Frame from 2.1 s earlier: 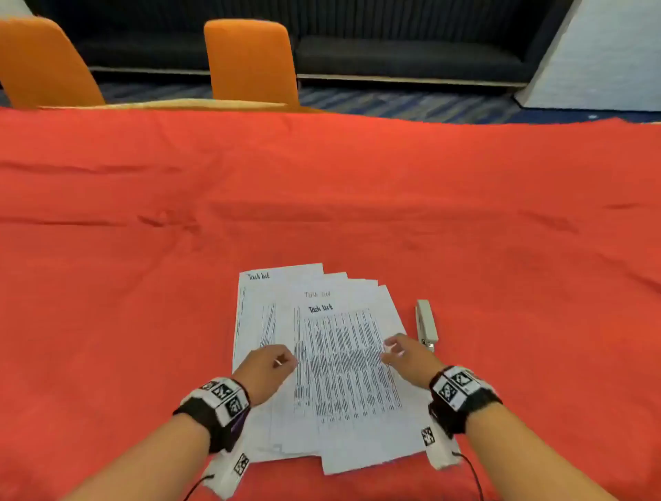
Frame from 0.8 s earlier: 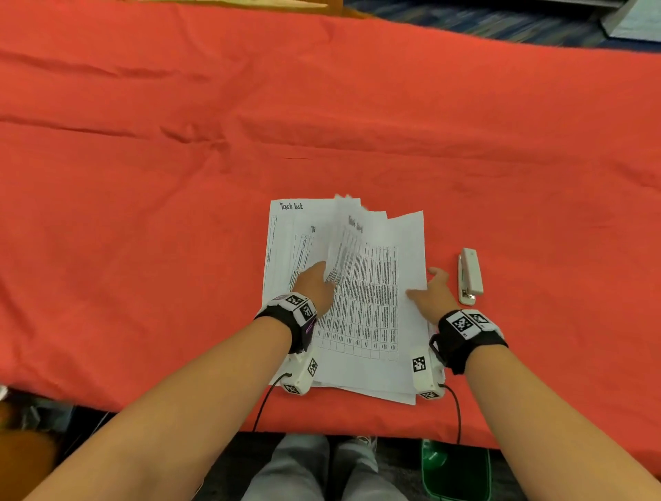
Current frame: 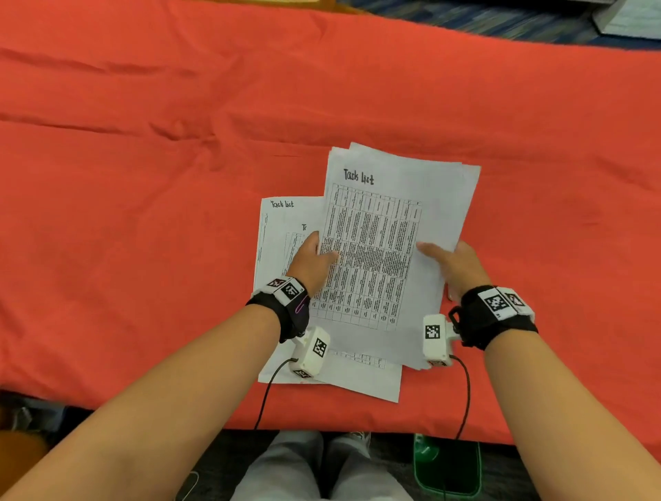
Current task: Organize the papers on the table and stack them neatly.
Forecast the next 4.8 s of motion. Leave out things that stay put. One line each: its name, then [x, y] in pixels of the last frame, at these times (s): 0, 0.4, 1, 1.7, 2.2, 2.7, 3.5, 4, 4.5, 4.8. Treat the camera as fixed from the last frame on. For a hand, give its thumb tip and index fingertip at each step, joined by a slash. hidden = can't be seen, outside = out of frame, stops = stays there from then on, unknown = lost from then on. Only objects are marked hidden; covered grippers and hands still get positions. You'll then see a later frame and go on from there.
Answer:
stack of printed white papers: [380, 258] [371, 248] [412, 255] [380, 264] [380, 247] [397, 236] [413, 244] [378, 239] [375, 243] [395, 254]
left hand: [339, 249]/[323, 230] [321, 240]/[307, 222] [319, 296]/[282, 274] [313, 260]/[313, 250] [334, 262]/[319, 240] [314, 265]/[317, 256] [285, 276]/[289, 271] [302, 253]/[314, 237] [324, 249]/[316, 228] [293, 266]/[283, 265]
right hand: [414, 244]/[416, 235] [405, 250]/[406, 237] [454, 277]/[453, 263] [425, 279]/[423, 258] [423, 266]/[426, 242] [440, 255]/[435, 227] [461, 267]/[463, 241] [423, 256]/[420, 231] [414, 257]/[417, 239] [441, 265]/[439, 247]

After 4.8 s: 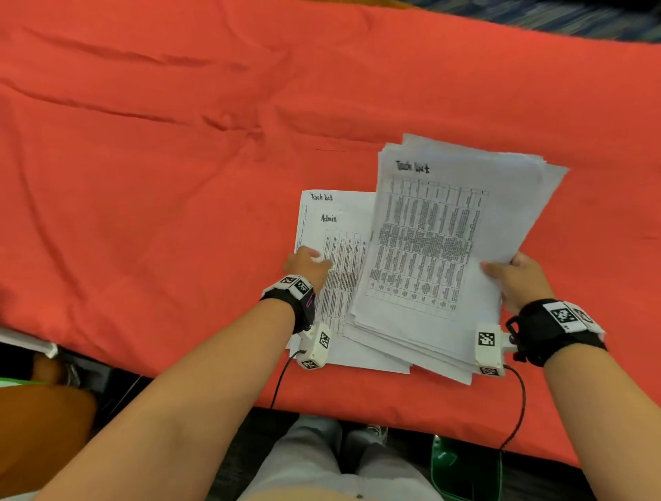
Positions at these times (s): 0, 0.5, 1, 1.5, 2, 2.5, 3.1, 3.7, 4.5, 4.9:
stack of printed white papers: [436, 253] [439, 251] [421, 227] [426, 197] [411, 171] [415, 193] [422, 183] [426, 186] [442, 164] [407, 195]
left hand: [331, 258]/[320, 256] [304, 267]/[306, 260] [324, 236]/[329, 226] [368, 201]/[350, 188] [347, 184]/[346, 160] [366, 192]/[358, 168] [393, 176]/[375, 156] [388, 156]/[387, 153] [335, 170]/[334, 154] [330, 209]/[325, 194]
right hand: [481, 268]/[480, 250] [485, 270]/[487, 251] [474, 252]/[473, 233] [473, 218]/[499, 186] [462, 205]/[459, 192] [450, 205]/[455, 185] [449, 178]/[465, 150] [535, 107]/[502, 135] [515, 201]/[516, 191] [478, 212]/[483, 197]

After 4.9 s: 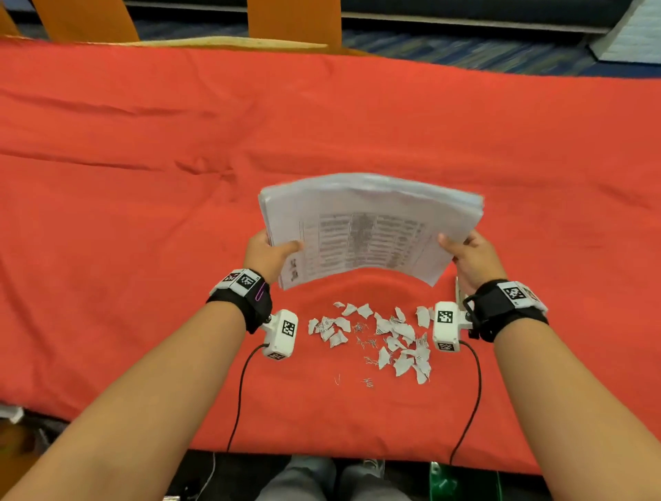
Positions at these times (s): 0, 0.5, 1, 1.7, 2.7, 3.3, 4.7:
stack of printed white papers: [370, 227] [365, 245] [366, 246] [367, 238] [366, 259] [374, 240] [380, 223]
left hand: [300, 245]/[294, 231] [309, 246]/[297, 230] [289, 219]/[290, 243] [317, 245]/[309, 236] [309, 265]/[301, 252] [348, 223]/[342, 224] [332, 186]/[335, 181]
right hand: [435, 239]/[438, 224] [426, 245]/[431, 229] [450, 209]/[450, 224] [418, 244]/[425, 234] [417, 269]/[425, 251] [373, 214]/[379, 165] [428, 210]/[433, 194]

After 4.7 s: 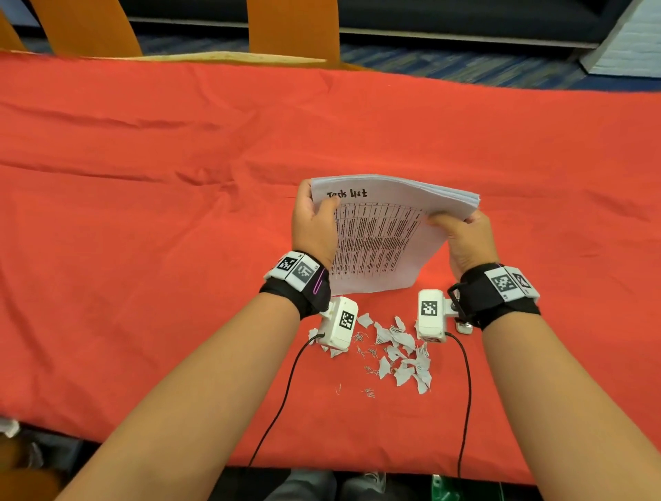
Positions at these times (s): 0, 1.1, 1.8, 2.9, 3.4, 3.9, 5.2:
stack of printed white papers: [380, 233] [384, 228] [404, 164] [394, 223] [373, 232] [369, 229] [416, 229]
left hand: [333, 198]/[335, 193] [351, 201]/[341, 188] [317, 167]/[307, 176] [348, 204]/[340, 186] [325, 230]/[323, 215] [327, 228]/[319, 212] [330, 212]/[327, 205]
right hand: [426, 221]/[431, 205] [422, 226]/[427, 209] [409, 251]/[394, 254] [444, 212]/[440, 204] [413, 226]/[413, 211] [399, 234]/[401, 218] [464, 194]/[466, 190]

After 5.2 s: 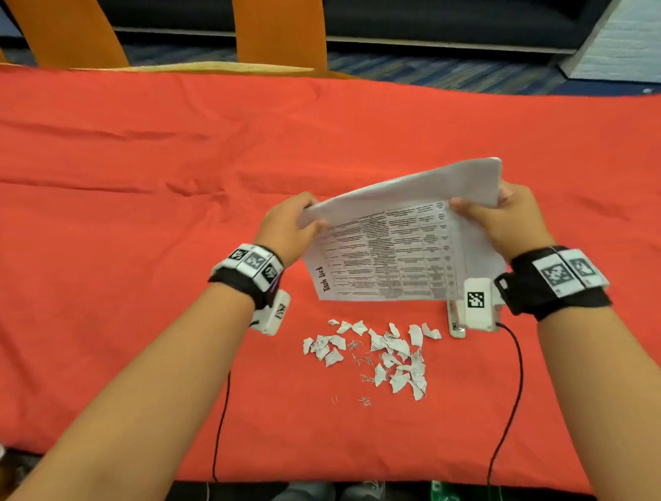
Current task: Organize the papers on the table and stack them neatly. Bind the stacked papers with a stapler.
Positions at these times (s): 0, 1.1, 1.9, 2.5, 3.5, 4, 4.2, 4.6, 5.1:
stack of printed white papers: [406, 238] [365, 279] [360, 342] [368, 296] [375, 248] [376, 241] [376, 238] [379, 234] [376, 242]
light grey stapler: [455, 318] [455, 318] [459, 307] [431, 262] [461, 229] [462, 236] [460, 236] [462, 232] [448, 238]
left hand: [321, 222]/[318, 216] [322, 264]/[305, 262] [325, 311]/[322, 301] [329, 268]/[327, 261] [341, 232]/[335, 219] [342, 228]/[338, 221] [352, 233]/[345, 221] [350, 224]/[345, 217] [354, 233]/[344, 220]
right hand: [452, 202]/[454, 198] [410, 309]/[406, 307] [456, 304]/[472, 319] [415, 273]/[419, 266] [432, 230]/[440, 216] [429, 230]/[438, 222] [427, 228]/[434, 222] [430, 224]/[437, 214] [421, 232]/[429, 219]

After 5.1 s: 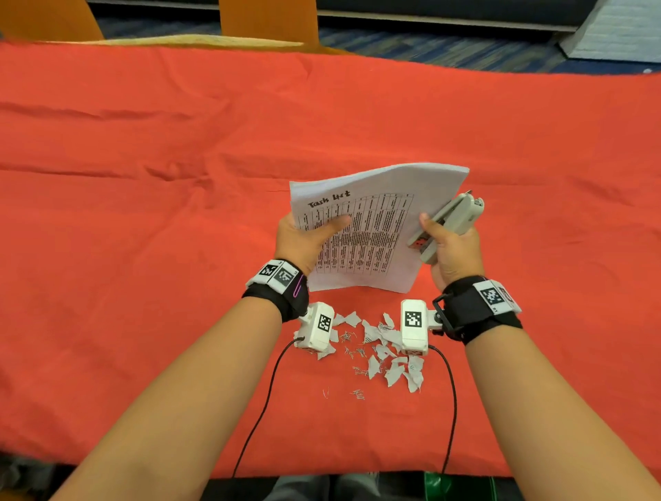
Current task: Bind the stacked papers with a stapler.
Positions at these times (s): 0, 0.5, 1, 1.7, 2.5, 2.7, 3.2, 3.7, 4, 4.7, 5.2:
stack of printed white papers: [370, 229] [375, 228] [376, 228] [379, 227] [389, 305] [380, 347] [379, 352] [375, 354] [375, 356] [377, 358] [379, 359]
light grey stapler: [450, 224] [451, 226] [454, 228] [455, 228] [457, 250] [434, 295] [379, 223] [343, 243] [342, 245] [335, 248] [335, 247]
left hand: [346, 219]/[335, 206] [328, 190]/[318, 181] [306, 206]/[309, 200] [316, 213]/[321, 199] [326, 237]/[330, 224] [327, 289]/[328, 280] [328, 292]/[333, 289] [330, 292]/[331, 291] [332, 294]/[330, 294] [336, 298]/[332, 297] [334, 341]/[337, 344]
right hand: [418, 218]/[427, 204] [421, 218]/[430, 205] [423, 220]/[432, 207] [423, 221]/[430, 209] [428, 252]/[433, 250] [409, 297]/[418, 300] [367, 205]/[377, 210] [329, 225]/[341, 232] [327, 228]/[343, 238] [322, 220]/[343, 236] [323, 213]/[345, 233]

